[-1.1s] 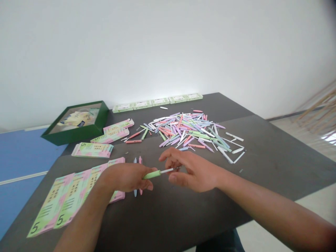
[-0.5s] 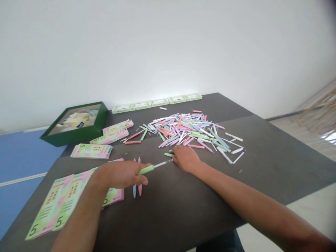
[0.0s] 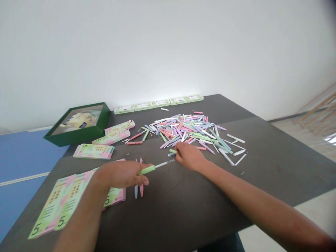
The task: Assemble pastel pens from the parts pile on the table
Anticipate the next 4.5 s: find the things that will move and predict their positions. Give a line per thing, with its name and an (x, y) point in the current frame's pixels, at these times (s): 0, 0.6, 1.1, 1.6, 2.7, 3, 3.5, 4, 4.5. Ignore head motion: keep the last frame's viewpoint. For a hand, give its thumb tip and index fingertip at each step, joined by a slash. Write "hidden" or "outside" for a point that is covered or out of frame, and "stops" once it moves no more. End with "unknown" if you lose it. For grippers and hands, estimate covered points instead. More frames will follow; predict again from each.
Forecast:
green pen body with refill: (149, 169) (151, 171) (152, 172) (152, 173) (152, 177) (153, 177) (154, 178) (154, 179) (155, 181)
green pen front barrel: (174, 151) (191, 159) (188, 160) (182, 163) (167, 172) (167, 173) (172, 174) (170, 176) (171, 177)
left hand: (149, 182)/(146, 183) (149, 183)/(149, 185) (151, 184)/(148, 189) (150, 186)/(149, 189) (149, 189)/(156, 180) (150, 189)/(157, 180) (150, 191)/(155, 185) (150, 191)/(157, 182) (150, 192)/(157, 182)
right hand: (179, 155)/(177, 154) (196, 161)/(189, 160) (196, 161)/(187, 160) (190, 166)/(182, 163) (173, 175)/(168, 174) (174, 175)/(170, 172) (177, 178)/(174, 175) (175, 181)/(172, 179) (171, 181)/(174, 174)

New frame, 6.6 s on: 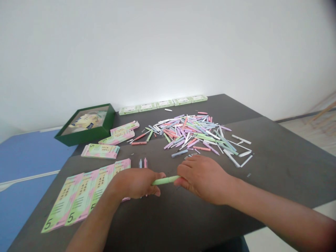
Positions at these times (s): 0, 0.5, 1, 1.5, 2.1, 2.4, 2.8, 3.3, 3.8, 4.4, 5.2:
green pen front barrel: (174, 178) (176, 177) (173, 177) (172, 178) (168, 177) (171, 174) (171, 173) (179, 171) (179, 173) (179, 177) (176, 175)
right hand: (176, 184)/(182, 178) (178, 183)/(180, 177) (177, 184)/(179, 180) (175, 183)/(177, 176) (177, 183)/(173, 177) (171, 175)/(175, 183) (176, 176)/(177, 176) (192, 177)/(191, 170) (187, 177)/(192, 177) (188, 180)/(185, 174) (183, 180)/(185, 176)

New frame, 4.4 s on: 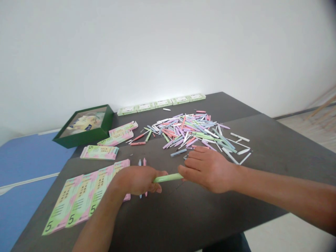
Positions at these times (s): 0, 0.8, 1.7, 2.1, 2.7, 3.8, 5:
green pen body with refill: (162, 178) (162, 178) (163, 178) (159, 172) (185, 143) (190, 150) (187, 153)
green pen front barrel: (176, 176) (173, 175) (173, 176) (178, 170) (184, 163) (185, 168) (187, 171)
left hand: (159, 192)/(166, 185) (158, 190)/(163, 184) (159, 191)/(164, 184) (156, 181)/(162, 168) (160, 179)/(164, 161) (164, 187)/(172, 174) (163, 191)/(170, 184)
right hand: (185, 180)/(183, 173) (181, 180)/(183, 175) (177, 179)/(182, 178) (168, 177)/(167, 172) (190, 133)/(186, 152) (192, 134)/(195, 149) (187, 140)/(185, 143)

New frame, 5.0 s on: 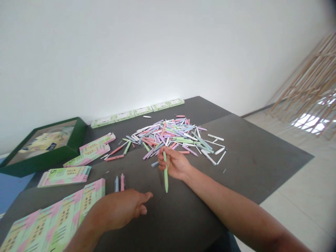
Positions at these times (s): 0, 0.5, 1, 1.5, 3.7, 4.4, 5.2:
green pen body with refill: (165, 163) (168, 163) (170, 163) (167, 161) (151, 174) stops
left hand: (141, 211)/(152, 200) (142, 212)/(152, 202) (143, 211)/(152, 202) (149, 210)/(155, 200) (157, 184)/(157, 173) (156, 188)/(151, 185) (154, 191)/(154, 188)
right hand: (165, 149)/(163, 152) (166, 149)/(164, 153) (168, 148)/(166, 152) (167, 148)/(164, 148) (158, 173)/(163, 174) (161, 169)/(164, 172) (161, 168)/(165, 172)

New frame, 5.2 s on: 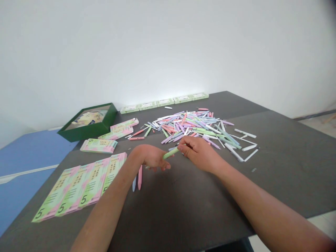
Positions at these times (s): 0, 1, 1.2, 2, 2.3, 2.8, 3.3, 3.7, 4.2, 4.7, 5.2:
green pen body with refill: (170, 154) (171, 155) (171, 155) (171, 157) (172, 156) (173, 156) (172, 157) (171, 155) (172, 156) (171, 157) (173, 164)
left hand: (169, 170)/(169, 169) (171, 171)/(174, 160) (170, 171)/(174, 160) (171, 172)/(174, 160) (172, 172)/(175, 160) (173, 173)/(175, 162) (174, 173)/(175, 162) (172, 172)/(175, 161) (173, 172)/(174, 162) (171, 173)/(174, 166) (174, 178)/(176, 172)
right hand: (180, 147)/(183, 153) (180, 150)/(182, 150) (180, 148)/(185, 152) (180, 150)/(185, 154) (181, 153)/(182, 153) (179, 149)/(186, 155) (180, 152)/(183, 155) (186, 150)/(181, 150) (184, 152)/(182, 152) (180, 157)/(177, 153) (179, 161)/(183, 167)

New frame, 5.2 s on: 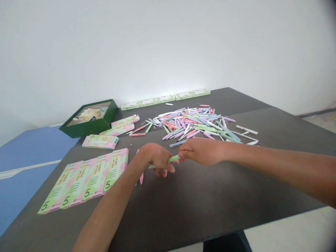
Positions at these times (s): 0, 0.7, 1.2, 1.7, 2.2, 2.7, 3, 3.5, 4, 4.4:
green pen body with refill: (174, 159) (177, 159) (176, 159) (169, 147) (175, 143) (174, 146) (174, 146) (174, 149) (172, 154) (184, 132)
green pen front barrel: (152, 167) (154, 167) (154, 167) (148, 164) (159, 162) (157, 163) (159, 163) (160, 165) (167, 142) (172, 127)
left hand: (174, 172)/(176, 167) (176, 174)/(180, 164) (176, 174)/(180, 164) (169, 162)/(170, 156) (178, 159)/(174, 160) (175, 163)/(173, 164) (176, 163)/(171, 166) (176, 165)/(170, 169) (175, 165)/(170, 166) (167, 155)/(166, 141)
right hand: (180, 156)/(184, 162) (182, 156)/(187, 164) (185, 158)/(189, 157) (175, 142)/(175, 143) (181, 135)/(179, 136) (184, 139)/(180, 140) (185, 138)/(182, 139) (182, 138)/(183, 142) (176, 155)/(174, 153) (190, 134)/(183, 136)

